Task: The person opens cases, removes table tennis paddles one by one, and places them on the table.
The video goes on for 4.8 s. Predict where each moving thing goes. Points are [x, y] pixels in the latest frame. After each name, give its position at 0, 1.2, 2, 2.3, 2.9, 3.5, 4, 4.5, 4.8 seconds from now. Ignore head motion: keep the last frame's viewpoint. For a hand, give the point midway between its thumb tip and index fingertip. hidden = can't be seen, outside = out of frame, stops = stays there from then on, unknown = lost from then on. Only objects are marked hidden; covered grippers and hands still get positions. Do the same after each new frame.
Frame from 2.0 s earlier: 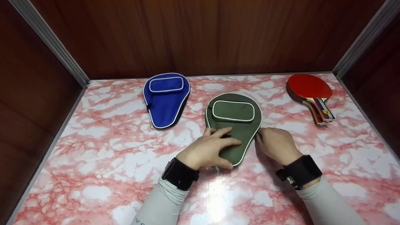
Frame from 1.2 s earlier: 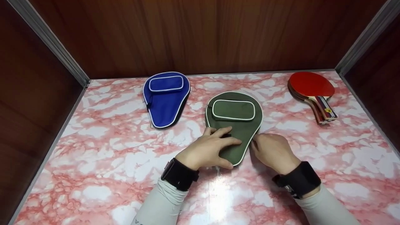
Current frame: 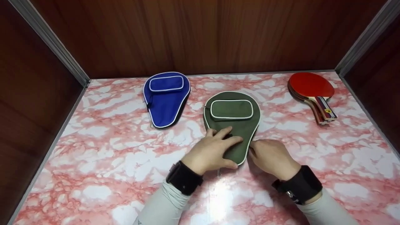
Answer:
left hand: [243, 150] [240, 146] [239, 146] [240, 146] [241, 140] stops
right hand: [253, 147] [264, 148] [264, 159] [265, 161] [270, 153] [268, 164] [257, 169] [246, 166] [244, 166]

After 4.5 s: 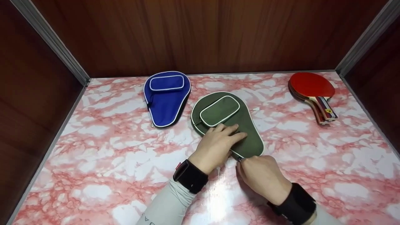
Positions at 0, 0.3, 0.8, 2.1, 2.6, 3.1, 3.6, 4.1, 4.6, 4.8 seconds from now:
green paddle case: [226, 122] [226, 123] [225, 121] [222, 121] [221, 121] [219, 119] [205, 122] [196, 123] [192, 123] [191, 124]
red paddle with orange handle: hidden hidden hidden hidden hidden [235, 121] [235, 121] [225, 121] stops
left hand: [241, 138] [241, 138] [235, 137] [235, 123] [235, 126] [227, 121] [205, 125] [192, 132] [186, 135] [187, 136]
right hand: [247, 166] [245, 165] [260, 151] [266, 132] [263, 133] [261, 134] [258, 131] [233, 140] [232, 144] [236, 145]

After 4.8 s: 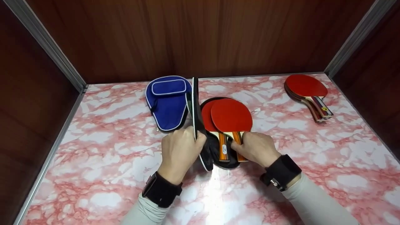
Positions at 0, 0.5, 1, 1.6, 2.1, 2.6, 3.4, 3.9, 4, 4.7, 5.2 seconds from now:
red paddle with orange handle: [233, 123] [236, 122] [259, 103] [262, 96] [261, 97] [260, 95] [258, 96] [253, 99] stops
right hand: [243, 145] [250, 140] [270, 123] [271, 113] [271, 113] [271, 113] [270, 112] [271, 112] [264, 115] [229, 147] [225, 148]

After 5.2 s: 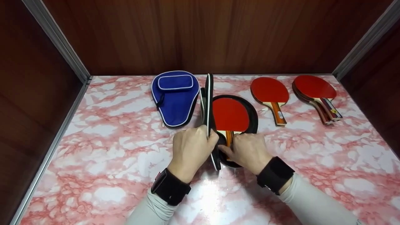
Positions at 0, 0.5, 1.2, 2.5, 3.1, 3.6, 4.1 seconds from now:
green paddle case: [212, 124] [213, 124] [214, 125] [222, 126] [223, 125] stops
red paddle with orange handle: [230, 122] [231, 123] [233, 123] [267, 92] [274, 91] stops
right hand: [233, 147] [236, 146] [242, 145] [275, 112] [282, 110] stops

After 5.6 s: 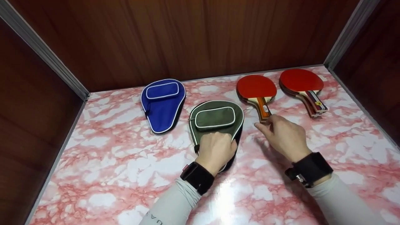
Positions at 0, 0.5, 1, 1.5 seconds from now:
left hand: [233, 141] [234, 151] [227, 164] [226, 151]
right hand: [264, 123] [261, 123] [255, 118] [255, 117]

